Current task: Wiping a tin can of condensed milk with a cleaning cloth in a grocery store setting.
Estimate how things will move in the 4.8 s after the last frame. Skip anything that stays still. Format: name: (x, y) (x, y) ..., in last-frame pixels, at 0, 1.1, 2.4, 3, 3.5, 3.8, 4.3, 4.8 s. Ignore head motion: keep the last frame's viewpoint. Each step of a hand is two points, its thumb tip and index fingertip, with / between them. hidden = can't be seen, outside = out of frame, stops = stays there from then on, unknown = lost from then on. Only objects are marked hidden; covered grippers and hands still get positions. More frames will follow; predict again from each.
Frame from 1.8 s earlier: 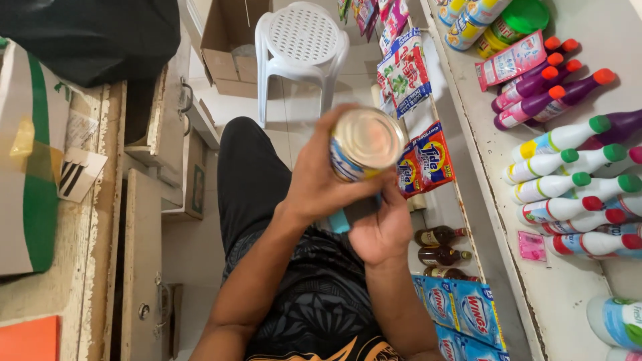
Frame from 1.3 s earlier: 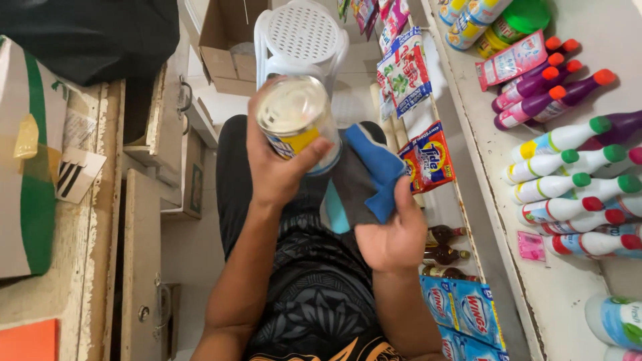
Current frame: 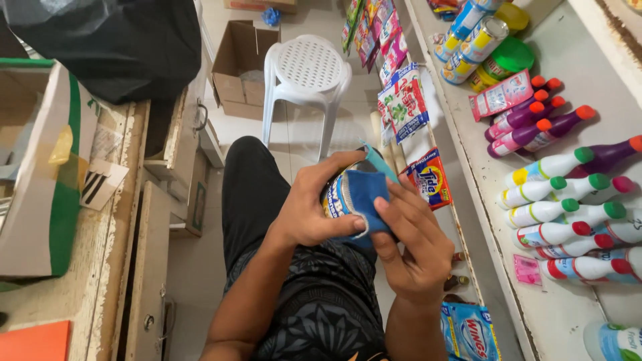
yellow and blue condensed milk can: (346, 199) (342, 203) (337, 201) (343, 212) (343, 220) (346, 222) (337, 216) (334, 203)
blue and grey cleaning cloth: (369, 199) (360, 200) (354, 204) (380, 222) (373, 231) (377, 218) (360, 231) (352, 209)
left hand: (362, 227)/(365, 159) (359, 229)/(363, 164) (361, 230)/(360, 160) (323, 178)/(371, 172) (347, 175)/(361, 200) (344, 182)/(377, 184) (335, 173)/(368, 178) (325, 160)/(355, 170)
right hand: (367, 230)/(375, 206) (368, 231)/(366, 197) (355, 236)/(354, 204) (392, 244)/(386, 214) (393, 291)/(372, 228) (366, 258)/(373, 174) (376, 244)/(375, 177) (364, 220)/(340, 168)

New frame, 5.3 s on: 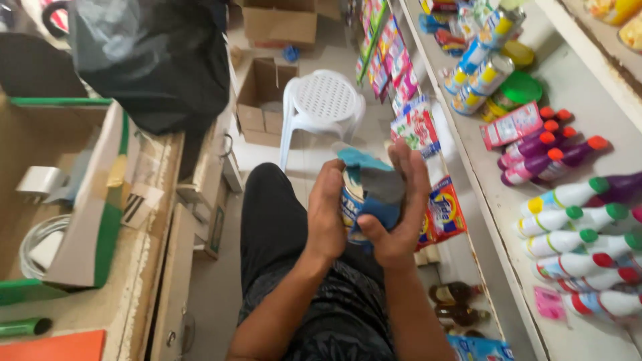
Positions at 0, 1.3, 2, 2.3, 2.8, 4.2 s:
yellow and blue condensed milk can: (357, 204) (353, 177) (355, 200) (354, 198) (363, 194) (372, 209)
blue and grey cleaning cloth: (378, 193) (372, 213) (374, 232) (372, 232) (375, 230) (378, 240)
left hand: (336, 173)/(360, 164) (353, 185)/(346, 152) (348, 205)/(343, 158) (343, 198)/(348, 159) (364, 195)/(355, 160) (371, 216)/(356, 168)
right hand: (357, 216)/(416, 152) (397, 263)/(397, 175) (386, 262)/(399, 199) (395, 278)/(390, 205) (403, 228)/(405, 180) (406, 241)/(398, 186)

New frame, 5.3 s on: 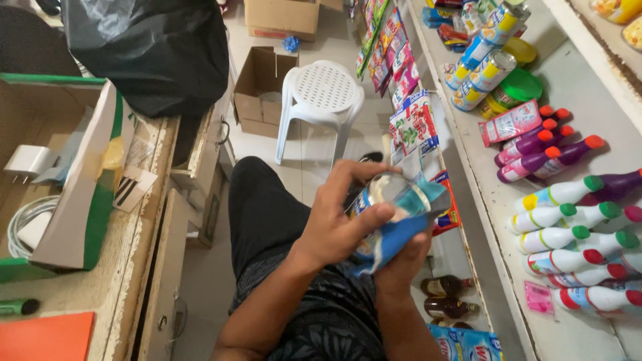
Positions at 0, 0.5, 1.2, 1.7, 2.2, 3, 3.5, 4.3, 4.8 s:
yellow and blue condensed milk can: (386, 204) (418, 186) (367, 201) (362, 200) (348, 192) (336, 189) (336, 198) (347, 197) (375, 178)
blue and grey cleaning cloth: (409, 221) (462, 212) (412, 199) (403, 205) (382, 204) (364, 209) (372, 204) (383, 203) (411, 188)
left hand: (397, 215)/(388, 168) (417, 239)/(392, 166) (382, 239)/(376, 174) (373, 241)/(370, 175) (332, 194)/(350, 160) (308, 168)/(340, 161) (318, 171)/(349, 163) (325, 175)/(355, 167) (393, 216)/(355, 163)
right hand: (431, 234)/(413, 196) (424, 194)/(457, 178) (447, 220)/(444, 136) (428, 214)/(396, 178) (393, 214)/(374, 163) (376, 218)/(360, 178) (388, 200)/(367, 169) (409, 199)/(376, 160) (415, 198)/(436, 156)

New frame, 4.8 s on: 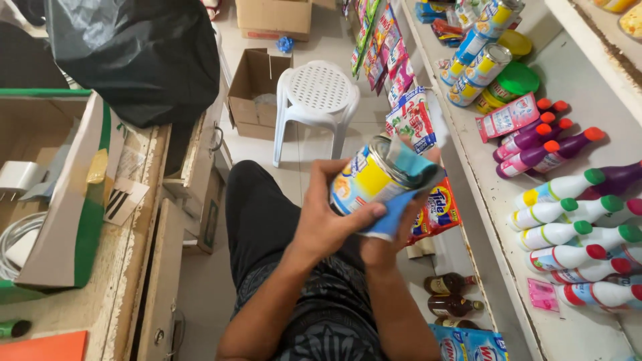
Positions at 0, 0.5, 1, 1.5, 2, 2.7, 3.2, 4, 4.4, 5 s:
yellow and blue condensed milk can: (369, 178) (370, 190) (372, 191) (370, 194) (373, 198) (354, 180) (351, 187) (327, 170) (352, 188) (355, 185)
blue and grey cleaning cloth: (406, 189) (407, 194) (407, 196) (405, 180) (404, 186) (359, 218) (360, 223) (341, 202) (370, 193) (391, 195)
left hand: (388, 217)/(349, 163) (392, 224)/(364, 158) (393, 228)/(368, 159) (375, 218)/(365, 166) (376, 221)/(370, 171) (355, 197)/(343, 154) (362, 210)/(350, 158) (332, 182)/(317, 141) (353, 210)/(338, 146) (385, 216)/(339, 144)
right hand: (410, 199)/(431, 156) (396, 201)/(431, 155) (401, 205)/(437, 159) (419, 203)/(396, 184) (425, 213)/(407, 185) (372, 213)/(389, 169) (372, 227)/(385, 169) (352, 207)/(356, 173) (373, 215)/(380, 177) (387, 183)/(386, 167)

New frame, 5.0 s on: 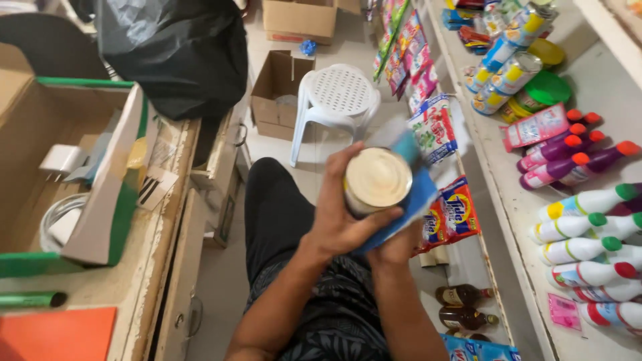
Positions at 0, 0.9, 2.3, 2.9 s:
yellow and blue condensed milk can: (376, 183) (377, 168) (416, 139) (394, 164)
blue and grey cleaning cloth: (409, 196) (401, 224) (440, 163) (419, 176)
left hand: (404, 215)/(361, 142) (404, 195)/(357, 133) (414, 165)/(407, 111) (381, 182)/(398, 152)
right hand: (406, 184)/(405, 168) (397, 206)/(389, 183) (426, 162)/(424, 148) (402, 157)/(402, 148)

